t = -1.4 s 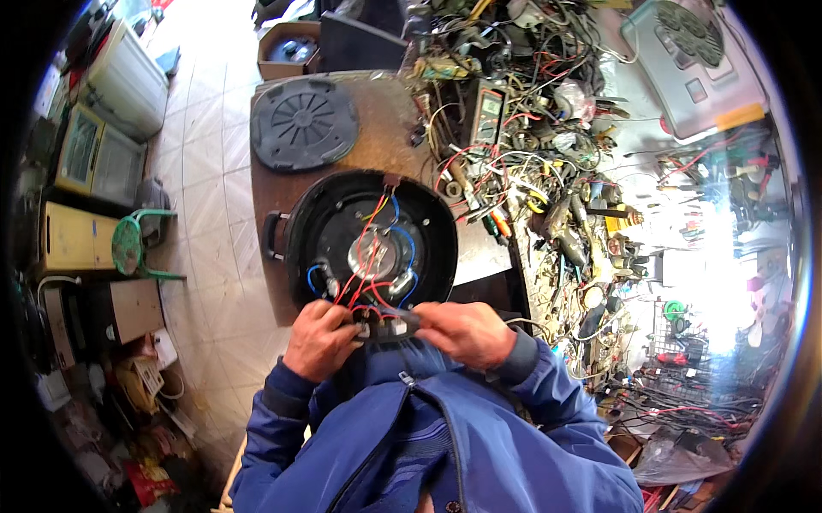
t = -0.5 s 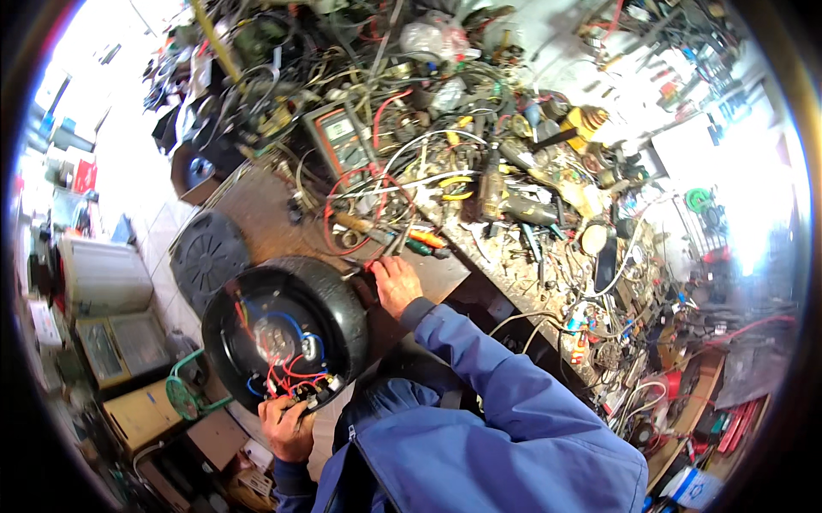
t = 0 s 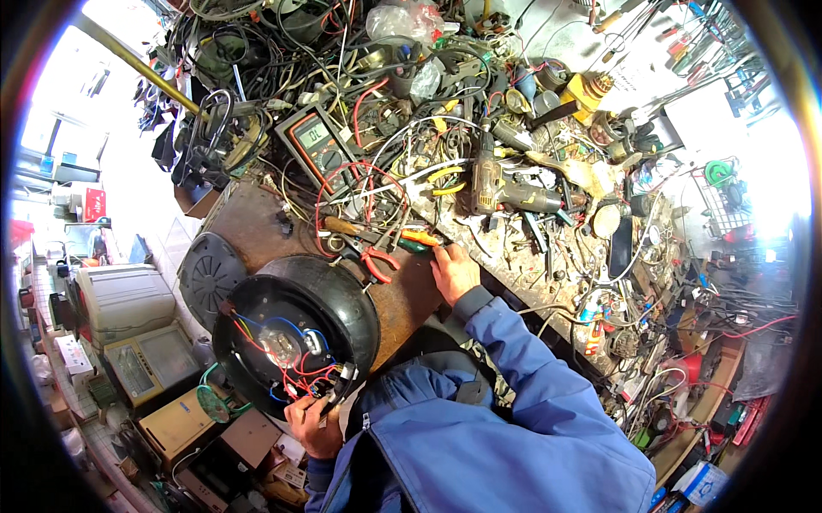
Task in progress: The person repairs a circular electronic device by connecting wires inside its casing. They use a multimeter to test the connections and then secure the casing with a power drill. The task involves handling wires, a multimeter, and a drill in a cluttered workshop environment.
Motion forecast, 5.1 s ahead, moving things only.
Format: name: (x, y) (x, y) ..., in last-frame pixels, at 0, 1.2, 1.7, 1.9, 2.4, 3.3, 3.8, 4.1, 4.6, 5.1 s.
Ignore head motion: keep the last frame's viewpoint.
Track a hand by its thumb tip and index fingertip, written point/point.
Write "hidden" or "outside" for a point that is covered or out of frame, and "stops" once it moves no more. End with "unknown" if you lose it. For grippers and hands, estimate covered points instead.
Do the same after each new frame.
black and yellow power drill: (497, 190) (497, 190) (497, 190) (497, 190) (494, 186) (432, 167) stops
black-handled screwdriver: hidden hidden hidden hidden hidden hidden hidden (600, 248) (414, 421) (373, 419)
left hand: (334, 408)/(325, 400) (328, 385)/(322, 379) (325, 417)/(316, 407) (331, 421)/(320, 409) (331, 418)/(321, 409) (317, 420)/(307, 411) (333, 409)/(321, 400) (342, 406)/(330, 398) (346, 393)/(330, 389) (350, 390)/(331, 387)
right hand: (432, 266)/(437, 254) (661, 169)/(673, 165) (650, 145)/(659, 139) (655, 144)/(668, 139) (524, 219)/(528, 186) (528, 192)/(540, 198) (593, 207)/(598, 202) (609, 257)/(610, 241) (419, 420)/(426, 407) (363, 418)/(366, 406)

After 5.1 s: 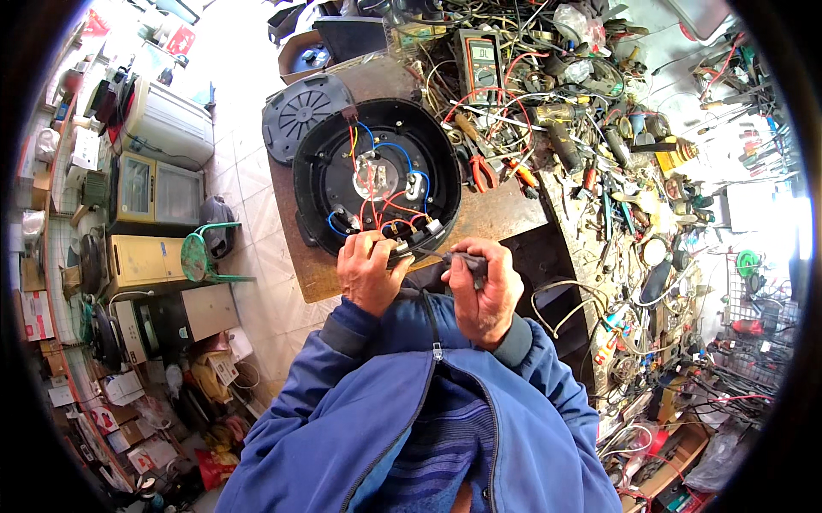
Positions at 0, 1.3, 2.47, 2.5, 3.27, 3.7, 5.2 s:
black-handled screwdriver: (464, 262) (428, 272) hidden hidden (459, 181) (466, 174) (466, 174)
gray-green chair with camouflage seat cover: hidden hidden hidden hidden hidden (518, 383) (509, 398)
left hand: (405, 260)/(395, 244) (414, 264)/(397, 249) (408, 266)/(396, 253) (407, 266)/(396, 253) (367, 247)/(359, 223) (378, 252)/(370, 227) (369, 207)/(363, 186)
right hand: (448, 261)/(463, 247) (418, 282)/(436, 271) (565, 243)/(552, 259) (566, 249)/(553, 266) (456, 203)/(463, 196) (463, 258)/(475, 255) (479, 450)/(481, 455)

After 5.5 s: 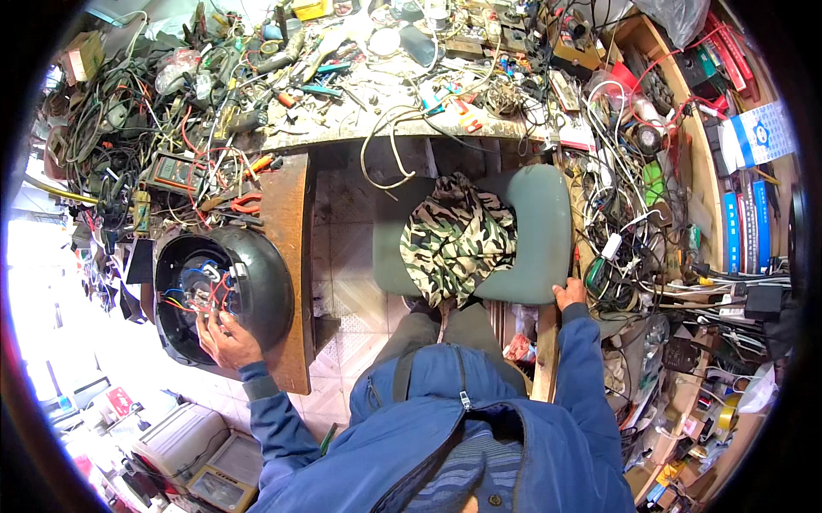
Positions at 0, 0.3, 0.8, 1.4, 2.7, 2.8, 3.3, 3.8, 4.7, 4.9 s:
gray-green chair with camouflage seat cover: (485, 237) (477, 236) (432, 227) (436, 195) (469, 219) (469, 219) (469, 219) (469, 219) hidden hidden
looped beige cable: (388, 151) (388, 151) (388, 151) (375, 166) (397, 145) (394, 148) (380, 154) hidden hidden hidden
left hand: (222, 314)/(210, 311) (223, 316)/(211, 313) (224, 319)/(209, 316) (355, 207)/(351, 203) (385, 154)/(386, 155) (372, 117)/(374, 116) (426, 223)/(426, 219) (492, 210)/(488, 206) (641, 226)/(639, 227) (637, 229)/(634, 231)
right hand: (553, 287)/(562, 285) (546, 291)/(556, 288) (451, 308)/(472, 308) (491, 260)/(498, 261) (522, 274)/(525, 272) (535, 272)/(537, 270) (676, 244)/(679, 244) (726, 230)/(747, 233) (725, 243)/(746, 248) (722, 242)/(743, 247)

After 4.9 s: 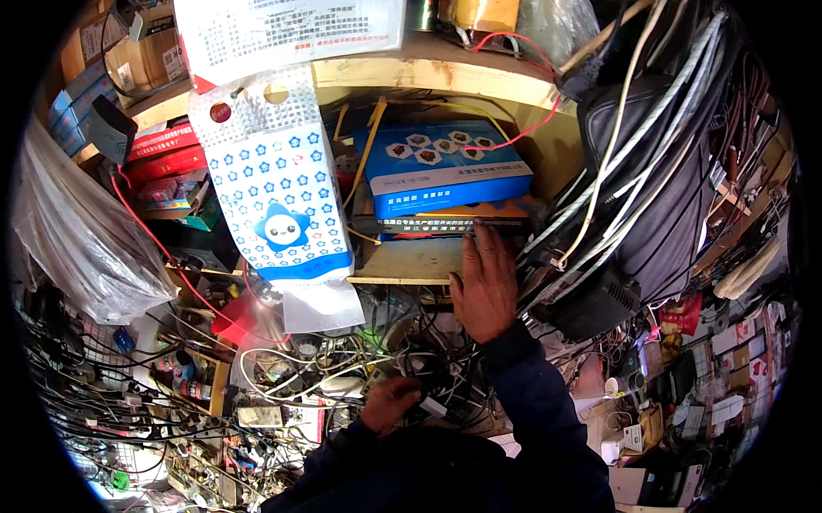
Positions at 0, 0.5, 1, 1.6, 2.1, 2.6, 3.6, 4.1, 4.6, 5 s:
white tissue pack with blue flowers: (280, 199) (280, 199) (280, 199) (268, 191) (275, 170) (259, 158) (276, 153) (268, 162) (276, 154) (277, 156)
left hand: (417, 394)/(416, 385) (405, 397)/(407, 389) (407, 359)/(409, 344) (359, 306)/(321, 261) (357, 254)/(335, 214) (374, 229)/(381, 177) (385, 227)/(374, 181) (372, 237)/(360, 189) (382, 232)/(370, 185) (380, 234)/(368, 187)
right hand: (454, 277)/(470, 235) (448, 283)/(464, 245) (459, 247)/(473, 207) (465, 262)/(483, 230) (472, 256)/(486, 225) (485, 182)/(528, 163) (453, 97)/(453, 83) (433, 104)/(435, 92) (443, 100)/(448, 89) (440, 103)/(447, 92)

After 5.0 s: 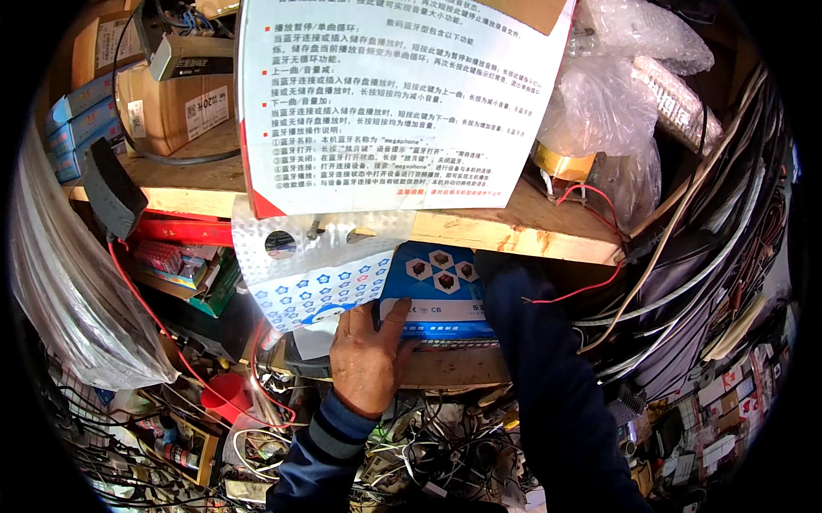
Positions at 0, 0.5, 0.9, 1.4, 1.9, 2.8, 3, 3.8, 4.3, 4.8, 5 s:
white tissue pack with blue flowers: (321, 274) (321, 271) (320, 274) (299, 263) (321, 287) stops
small gray rocker switch: hidden hidden hidden (462, 239) (448, 365) (435, 347) (457, 437) hidden hidden hidden hidden
left hand: (407, 345)/(401, 302) (407, 343)/(402, 299) (407, 345)/(402, 302) (393, 334)/(391, 289) (394, 496)/(387, 487) outside outside unknown
right hand: (465, 206)/(472, 195) (464, 208)/(472, 197) (464, 209)/(475, 199) (447, 248)/(459, 223) (436, 378)/(445, 355) (440, 356)/(436, 344) (461, 354)/(451, 344) unknown

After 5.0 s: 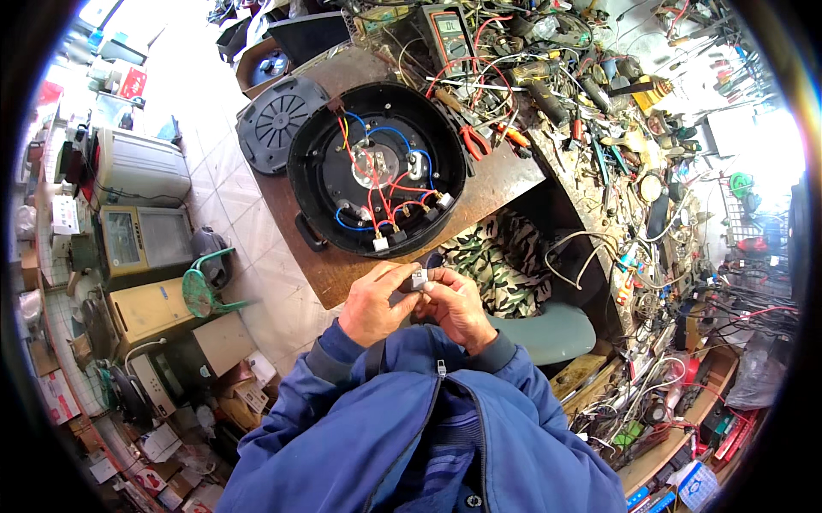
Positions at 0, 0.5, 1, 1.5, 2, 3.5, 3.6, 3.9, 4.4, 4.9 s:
small gray rocker switch: (417, 278) (417, 242) (414, 233) (422, 237) (425, 240) (414, 236) (417, 233) (417, 231) (417, 229) (425, 229)
left hand: (414, 292)/(415, 263) (402, 259)/(401, 234) (410, 247)/(401, 233) (418, 247)/(406, 237) (423, 247)/(408, 240) (421, 253)/(409, 245) (422, 253)/(410, 244) (420, 246)/(410, 243) (421, 251)/(411, 240) (439, 278)/(427, 272)
right hand: (426, 284)/(418, 278) (420, 237)/(416, 245) (426, 231)/(420, 234) (480, 308)/(491, 306) (528, 351)/(535, 356) (442, 248)/(430, 217) (440, 244)/(430, 216) (434, 234)/(431, 214) (448, 226)/(427, 201) (428, 212)/(413, 204)

